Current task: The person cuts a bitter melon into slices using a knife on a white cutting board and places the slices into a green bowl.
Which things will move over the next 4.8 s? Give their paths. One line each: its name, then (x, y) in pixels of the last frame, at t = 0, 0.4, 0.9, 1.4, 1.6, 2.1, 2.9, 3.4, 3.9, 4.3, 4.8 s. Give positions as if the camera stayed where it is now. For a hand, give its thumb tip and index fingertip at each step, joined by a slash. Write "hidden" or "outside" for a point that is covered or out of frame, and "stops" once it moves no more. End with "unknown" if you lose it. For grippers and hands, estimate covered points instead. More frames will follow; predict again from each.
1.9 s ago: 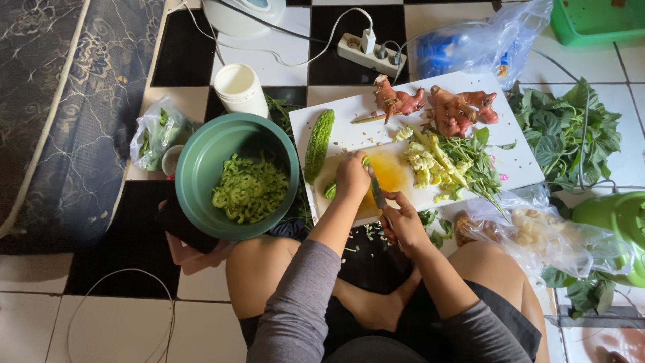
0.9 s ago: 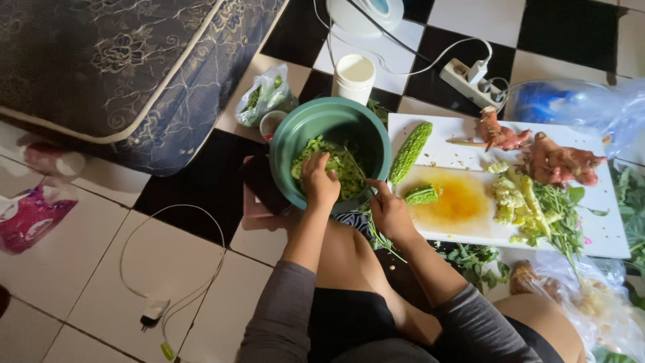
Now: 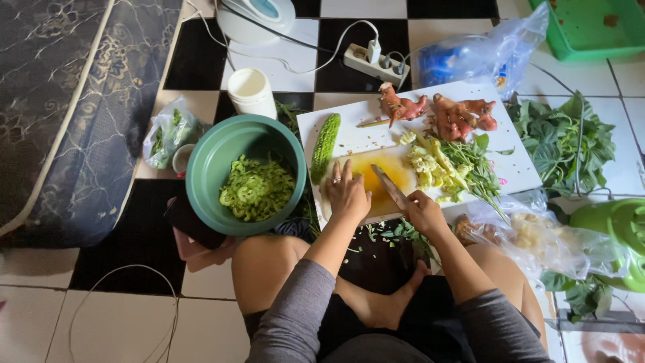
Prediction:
kitchen knife: (391, 189) (381, 195) (334, 179) (276, 191) (280, 189) (297, 173) (364, 190) (362, 190) (364, 189) (361, 186) (368, 188)
left hand: (369, 195)/(362, 179) (366, 196)/(361, 180) (319, 181)/(312, 156) (260, 201)/(258, 173) (259, 205)/(250, 179) (264, 191)/(251, 172) (346, 191)/(351, 177) stops
right hand: (411, 205)/(407, 201) (399, 208)/(392, 204) (350, 193)/(344, 191) (293, 204)/(289, 200) (300, 203)/(294, 200) (312, 195)/(310, 189) (375, 208)/(368, 188) stops

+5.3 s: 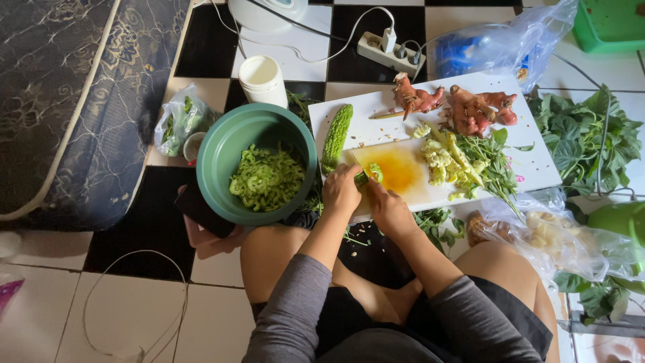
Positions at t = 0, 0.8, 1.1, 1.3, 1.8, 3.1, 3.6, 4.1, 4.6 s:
kitchen knife: (367, 179) (367, 179) (368, 183) (379, 182) (361, 177) (377, 166) (403, 188) (388, 173) (302, 166)
handful of bitter melon slices: (376, 172) (376, 172) (376, 172) (376, 172) (376, 172) (376, 172) (368, 172) (361, 157) (271, 170)
left hand: (356, 186)/(359, 174) (357, 187)/(359, 174) (354, 184)/(356, 172) (356, 171)/(351, 159) (343, 157)/(353, 160) (350, 176)/(352, 171) (375, 192)/(371, 179) (365, 179)/(361, 158) (273, 188)/(263, 173)
right hand: (378, 199)/(369, 179) (378, 198)/(370, 179) (383, 205)/(374, 186) (388, 202)/(385, 184) (379, 199)/(373, 184) (386, 183)/(384, 182) (422, 198)/(419, 198) (404, 186)/(398, 183) (321, 183)/(321, 181)

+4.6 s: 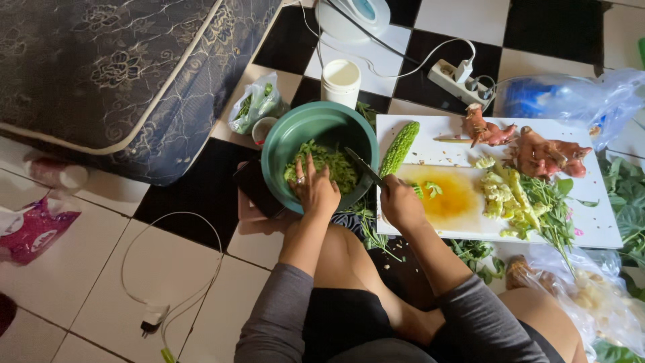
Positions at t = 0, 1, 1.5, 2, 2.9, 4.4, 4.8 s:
kitchen knife: (368, 169) (464, 206) (451, 206) (366, 177) (431, 200) (436, 192) (427, 193)
handful of bitter melon slices: (432, 189) (435, 188) (427, 179) (330, 165) hidden hidden hidden
left hand: (334, 184)/(327, 167) (437, 210)/(432, 192) (432, 202)/(429, 183) (342, 177)/(338, 158) (418, 197)/(423, 188) stops
right hand: (383, 189)/(382, 187) (478, 222)/(474, 222) (461, 216)/(459, 217) (382, 192)/(378, 184) (441, 221)/(436, 206) (443, 220)/(438, 198) (434, 217)/(429, 198)

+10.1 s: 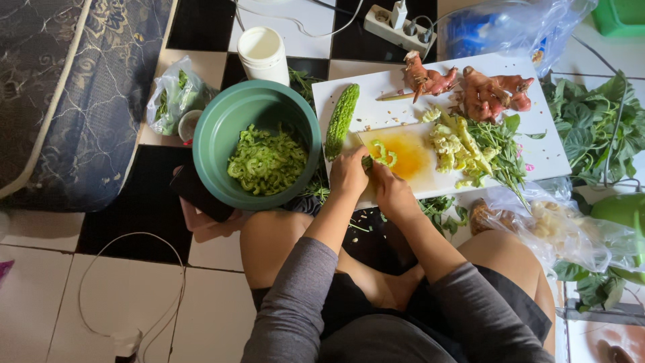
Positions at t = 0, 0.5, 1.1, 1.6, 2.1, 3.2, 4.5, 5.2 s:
kitchen knife: (371, 159) (380, 164) (372, 163) (375, 163) (371, 164) (377, 172) (388, 161) (336, 155)
handful of bitter melon slices: hidden hidden (379, 155) (379, 155) (379, 155) (379, 155) (375, 153) (304, 144)
left hand: (364, 169)/(366, 158) (361, 169)/(366, 159) (358, 176)/(365, 160) (353, 168)/(366, 157) (353, 172)/(363, 158) (354, 174)/(364, 161) (361, 140)/(376, 142) (287, 138)/(303, 135)
right hand: (382, 181)/(374, 164) (393, 188)/(382, 168) (381, 185)/(374, 167) (392, 190)/(380, 171) (380, 186)/(372, 167) (390, 193)/(380, 175) (405, 182)/(397, 172) (352, 175)/(346, 168)

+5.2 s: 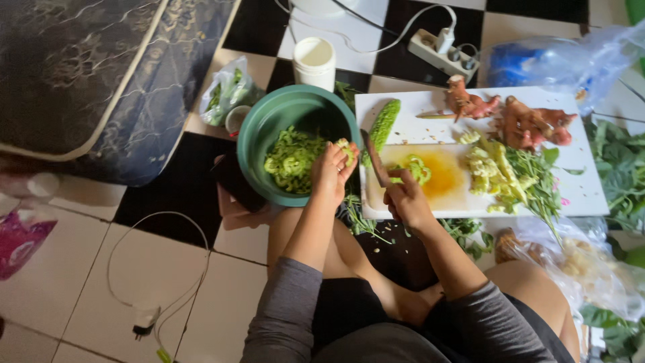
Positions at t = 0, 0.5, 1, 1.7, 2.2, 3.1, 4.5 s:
kitchen knife: (377, 163) (330, 173) (346, 166) (443, 181) (430, 185) (339, 160) (416, 172)
short cut piece of bitter melon: (394, 174) (394, 174) (394, 174) (394, 174) (394, 174) (394, 174) (375, 170)
handful of bitter melon slices: (345, 150) (305, 158) hidden hidden hidden hidden hidden
handful of bitter melon slices: (417, 169) (417, 169) (417, 169) (418, 170) (415, 161) (319, 156) hidden
left hand: (331, 142)/(345, 141) (286, 148)/(302, 152) (285, 141)/(315, 139) (422, 181)/(423, 167) (421, 175)/(418, 160) (315, 159)/(312, 145) (402, 172)/(409, 168)
right hand: (391, 185)/(385, 177) (344, 193)/(339, 184) (361, 184)/(356, 177) (453, 201)/(451, 195) (440, 204)/(434, 195) (352, 184)/(349, 173) (426, 195)/(423, 184)

